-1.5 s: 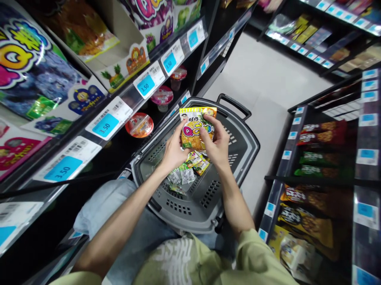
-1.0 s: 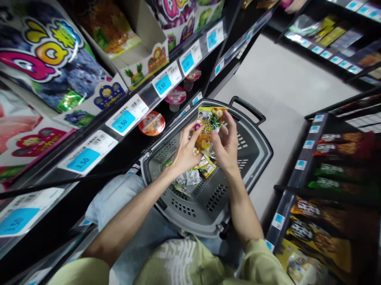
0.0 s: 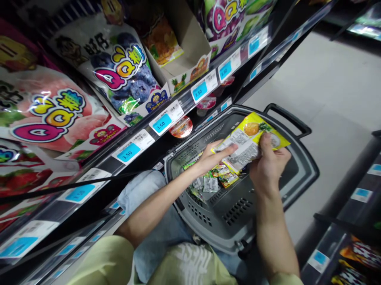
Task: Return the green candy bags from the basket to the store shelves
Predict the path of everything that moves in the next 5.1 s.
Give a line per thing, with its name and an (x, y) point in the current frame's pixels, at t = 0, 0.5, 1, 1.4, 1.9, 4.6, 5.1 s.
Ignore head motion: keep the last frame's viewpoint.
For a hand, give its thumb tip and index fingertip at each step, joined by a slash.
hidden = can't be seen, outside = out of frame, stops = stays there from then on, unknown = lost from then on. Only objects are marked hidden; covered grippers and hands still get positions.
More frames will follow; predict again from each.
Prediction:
yellow pineapple QQ candy bag: (249, 142) (248, 136) (241, 144) (249, 139) (247, 139) hidden hidden
yellow pineapple QQ candy bag: (226, 177) (226, 177) (226, 177) (226, 177) (226, 177) (222, 167) (233, 161)
left hand: (237, 147)/(239, 144) (229, 142)/(223, 127) (228, 137)/(247, 145) (246, 158)/(245, 148) (244, 161)/(239, 151) (210, 166)/(211, 160) (210, 163)/(211, 157)
right hand: (266, 134)/(260, 135) (284, 135)/(259, 130) (253, 136)/(255, 140) (267, 134)/(273, 148) (261, 134)/(262, 138) (205, 162)/(208, 161) unknown

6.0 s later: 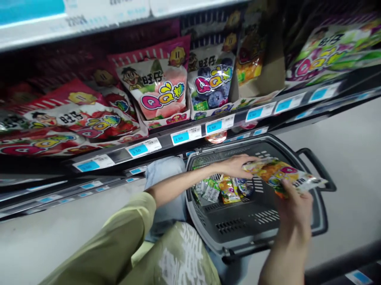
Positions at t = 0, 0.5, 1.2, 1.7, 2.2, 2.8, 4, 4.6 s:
yellow pineapple QQ candy bag: hidden (258, 156) (230, 145) (247, 157) (254, 174) (253, 183) (343, 61) (273, 65)
yellow pineapple QQ candy bag: (289, 177) (285, 180) (278, 189) (322, 220) (293, 202) (254, 187) (354, 63) hidden
left hand: (251, 176)/(261, 161) (258, 147)/(255, 151) (246, 147)/(244, 152) (264, 157)/(257, 163) (250, 159)/(245, 166) (261, 184)/(255, 173) (254, 161)/(252, 161) (254, 166)/(250, 164)
right hand: (283, 180)/(284, 175) (290, 180)/(296, 179) (300, 181)/(287, 178) (314, 196)/(313, 197) (295, 182)/(285, 184) (270, 173)/(267, 179) (313, 58)/(356, 40) (271, 43)/(289, 24)

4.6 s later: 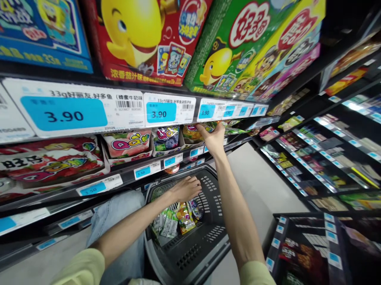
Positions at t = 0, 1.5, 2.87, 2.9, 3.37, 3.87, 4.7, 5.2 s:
yellow pineapple QQ candy bag: (199, 131) (191, 130) (193, 126) stops
bunch of yellow QQ candy bags: (185, 218) (185, 218) hidden hidden (188, 207) (191, 204) (201, 217) (195, 206)
yellow pineapple QQ candy bag: hidden hidden hidden hidden hidden hidden (214, 200) (210, 192)
left hand: (200, 192)/(198, 191) (195, 200)/(195, 198) (188, 196)/(189, 196) (188, 196)/(189, 196) (188, 196)/(188, 196) (187, 199)/(188, 192) (202, 207)/(202, 194) (203, 198)/(195, 195)
right hand: (196, 124)/(202, 117) (191, 140)/(189, 137) (188, 221)/(193, 212) (189, 220)/(193, 212) (191, 213)/(192, 208) (195, 212)/(196, 208) (209, 219)/(203, 205) (203, 206)/(201, 196)

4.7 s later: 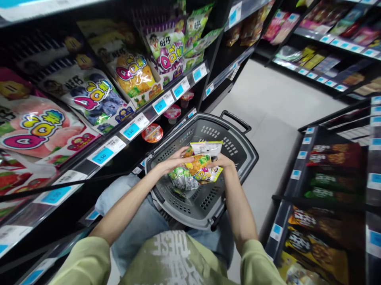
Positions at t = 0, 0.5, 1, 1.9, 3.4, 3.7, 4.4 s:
bunch of yellow QQ candy bags: (202, 168) (193, 161) (183, 144) (193, 163) (185, 159) (190, 158) (193, 166)
yellow pineapple QQ candy bag: (207, 148) (202, 142) (215, 136) (219, 139) (201, 138) (209, 155) (214, 166)
left hand: (194, 161)/(195, 148) (192, 152)/(188, 152) (180, 142)/(175, 139) (190, 167)/(191, 161) (186, 149)/(187, 150) (186, 148)/(192, 150) (196, 164)/(200, 160)
right hand: (206, 168)/(198, 157) (198, 158)/(195, 150) (206, 142)/(206, 140) (201, 149)/(213, 139) (206, 144)/(204, 140) (212, 158)/(211, 165) (226, 150)/(223, 158)

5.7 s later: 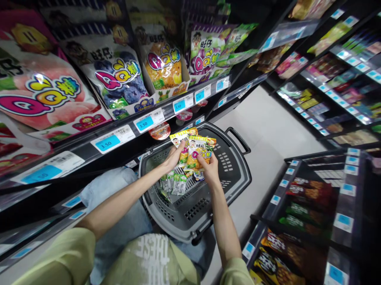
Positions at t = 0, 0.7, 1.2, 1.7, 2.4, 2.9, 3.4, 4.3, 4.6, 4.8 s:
bunch of yellow QQ candy bags: hidden (185, 144) (190, 152) (191, 158) (186, 150) (190, 154) (194, 154) (225, 83) (198, 56) (176, 55)
yellow pineapple QQ candy bag: (201, 152) (216, 148) (207, 143) (195, 155) (220, 150) (192, 155) (197, 152) (229, 79) (200, 53) (178, 53)
right hand: (198, 156)/(201, 149) (215, 151)/(217, 148) (205, 152)/(206, 147) (192, 160)/(193, 153) (218, 151)/(223, 149) (189, 159)/(192, 148) (188, 162)/(191, 153) (199, 107)/(207, 89) (175, 85)/(178, 58) (163, 75)/(163, 53)

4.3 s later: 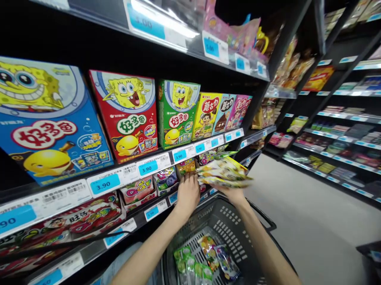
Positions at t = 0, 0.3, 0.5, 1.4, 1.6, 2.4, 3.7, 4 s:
bunch of yellow QQ candy bags: (225, 172) (207, 163) (196, 162) (192, 165) (190, 166) (189, 161) (198, 163) (198, 163)
yellow pineapple QQ candy bag: (226, 170) (208, 162) (197, 161) (192, 164) (190, 165) (190, 160) (199, 160) (199, 160)
left hand: (198, 185)/(198, 176) (197, 181)/(200, 181) (195, 181)/(196, 177) (195, 178)/(196, 178) (196, 178)/(196, 177) (196, 177)/(197, 176) (205, 227)/(210, 222) (199, 229)/(202, 227)
right hand: (212, 187)/(215, 175) (197, 177)/(198, 163) (191, 172)/(190, 162) (196, 167)/(201, 167) (191, 165)/(196, 162) (186, 162)/(191, 160) outside outside/(186, 281)

